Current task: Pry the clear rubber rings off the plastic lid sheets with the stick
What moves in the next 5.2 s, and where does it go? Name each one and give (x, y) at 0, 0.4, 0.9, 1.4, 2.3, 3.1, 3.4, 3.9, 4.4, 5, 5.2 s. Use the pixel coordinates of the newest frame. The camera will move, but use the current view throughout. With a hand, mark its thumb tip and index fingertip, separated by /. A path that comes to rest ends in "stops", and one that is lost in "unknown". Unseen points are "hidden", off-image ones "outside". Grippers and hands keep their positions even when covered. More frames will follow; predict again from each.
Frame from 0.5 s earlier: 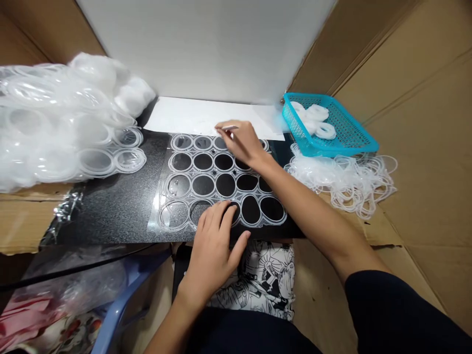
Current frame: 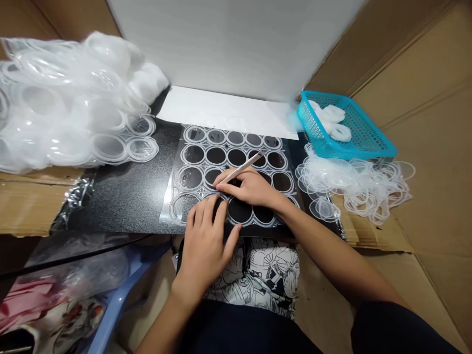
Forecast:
flat white pry stick: (240, 169) (233, 200) (217, 121) (211, 167) hidden (235, 140) (232, 166) (233, 139) (229, 161) (230, 126) (259, 124)
left hand: (236, 223)/(228, 201) (237, 220)/(224, 197) (234, 225)/(228, 202) (209, 220)/(202, 200) (210, 220)/(201, 202) (232, 194)/(224, 176) (234, 193)/(223, 173) (234, 193)/(225, 176) stops
right hand: (218, 185)/(214, 187) (217, 184)/(209, 185) (210, 118)/(207, 125) (189, 186)/(186, 189) unknown

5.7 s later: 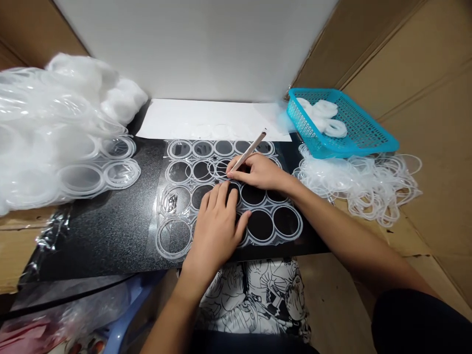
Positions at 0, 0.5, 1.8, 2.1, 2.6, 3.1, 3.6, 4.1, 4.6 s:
flat white pry stick: (248, 153) (242, 176) (277, 149) (275, 154) (266, 181) (279, 155) (280, 162) (262, 156) (277, 157)
small bunch of clear rubber rings: (219, 169) (219, 169) (219, 169) (219, 169) (219, 169) (219, 169) (219, 169) (247, 159) (246, 176)
left hand: (248, 209)/(239, 190) (249, 209)/(237, 189) (252, 208)/(248, 188) (270, 207)/(260, 189) (278, 210)/(260, 185) (275, 212)/(263, 189) stops
right hand: (229, 174)/(228, 176) (229, 167)/(221, 171) (253, 173)/(252, 174) (253, 173)/(253, 175) (253, 170)/(245, 174) (256, 176)/(254, 177) (256, 177)/(253, 180) (249, 157)/(242, 161) unknown

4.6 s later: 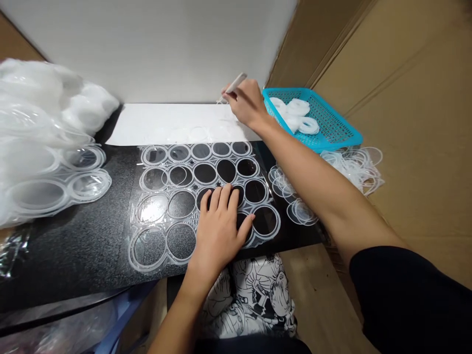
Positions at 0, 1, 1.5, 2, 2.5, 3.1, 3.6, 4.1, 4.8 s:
flat white pry stick: (249, 159) (289, 162) (193, 166) (184, 172) (224, 142) (220, 222) (230, 234) (342, 105) (311, 119)
clear rubber ring: (174, 176) (174, 176) (174, 176) (172, 176) (200, 139) hidden hidden hidden hidden
small bunch of clear rubber rings: (220, 179) (215, 229) (187, 236) (173, 238) (171, 240) (192, 233) (211, 236) (332, 96) (307, 121)
left hand: (250, 212)/(240, 191) (189, 203)/(221, 186) (151, 209)/(196, 185) (138, 213)/(186, 185) (137, 215)/(182, 186) (166, 207)/(203, 187) (183, 203)/(226, 189) (260, 222)/(260, 209) (260, 222)/(263, 210)

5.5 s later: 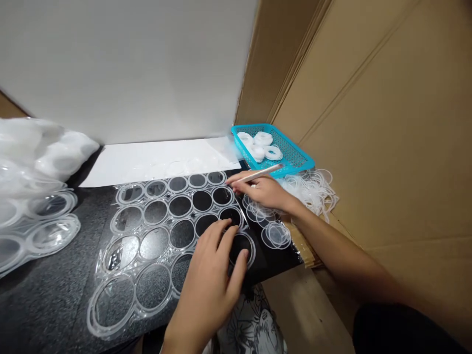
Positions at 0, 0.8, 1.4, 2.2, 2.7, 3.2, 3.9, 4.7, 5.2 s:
flat white pry stick: (257, 175) (281, 140) (285, 146) (279, 144) (296, 121) (243, 184) (244, 186) stops
left hand: (241, 251)/(241, 229) (227, 255)/(231, 238) (223, 253)/(227, 238) (225, 256)/(228, 237) (230, 256)/(233, 235) (247, 233)/(234, 211) stops
right hand: (234, 181)/(226, 182) (283, 137)/(279, 137) (277, 137)/(271, 136) (281, 141)/(274, 142) (273, 131)/(266, 139) (228, 197)/(227, 197) (231, 200)/(228, 203) (231, 202)/(227, 205) (227, 196)/(220, 195)

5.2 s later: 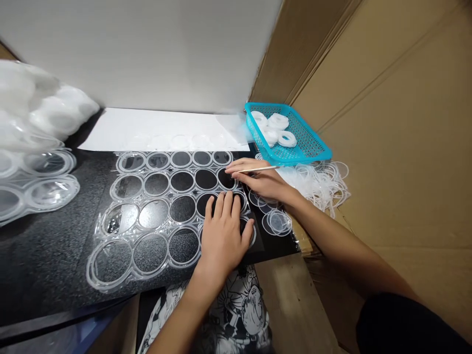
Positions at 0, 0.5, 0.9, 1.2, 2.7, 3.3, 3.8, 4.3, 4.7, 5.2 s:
flat white pry stick: (255, 170) (255, 169) (254, 169) (254, 197) (144, 171) (143, 176) (137, 209) (120, 110) (167, 171) (172, 171)
left hand: (250, 217)/(238, 196) (250, 219)/(238, 197) (250, 219)/(238, 197) (251, 218)/(238, 195) (142, 230)/(139, 208) (138, 226)/(135, 206) (140, 226)/(130, 206) (139, 228)/(133, 209) (155, 229)/(154, 210) (166, 226)/(162, 205)
right hand: (232, 176)/(224, 175) (235, 182)/(232, 185) (235, 182)/(232, 185) (236, 192)/(226, 192) (122, 191)/(120, 195) (120, 194)/(115, 200) (122, 199)/(119, 202) (111, 113)/(112, 117) (149, 190)/(143, 195) (152, 187)/(147, 193)

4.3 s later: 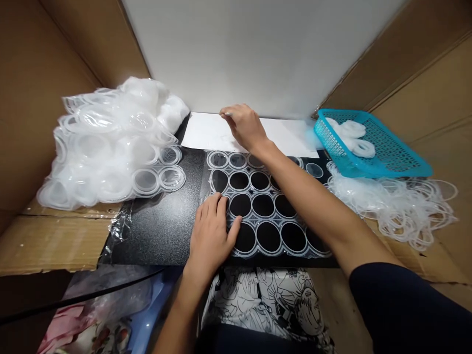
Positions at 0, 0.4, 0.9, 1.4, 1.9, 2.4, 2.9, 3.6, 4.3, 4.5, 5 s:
flat white pry stick: (226, 116) (262, 170) (265, 170) (256, 197) (266, 172) (264, 199) (261, 188) (266, 182) (261, 176) (252, 196) (253, 100)
clear rubber ring: hidden hidden hidden (237, 181) (239, 181) (239, 181) (239, 181) (239, 181) (239, 181) (238, 180) (245, 126)
left hand: (237, 215)/(230, 199) (253, 218)/(250, 202) (257, 217)/(251, 199) (257, 216)/(250, 198) (254, 216)/(252, 200) (254, 216)/(250, 197) (254, 216)/(250, 198) (254, 216)/(252, 201) stops
right hand: (222, 119)/(215, 121) (245, 185)/(238, 188) (247, 182)/(241, 187) (247, 186)/(236, 186) (247, 185)/(240, 187) (247, 196)/(237, 196) (245, 191)/(236, 192) (246, 190)/(237, 191) (244, 186)/(236, 188) (244, 186)/(234, 187) (241, 116)/(241, 126)

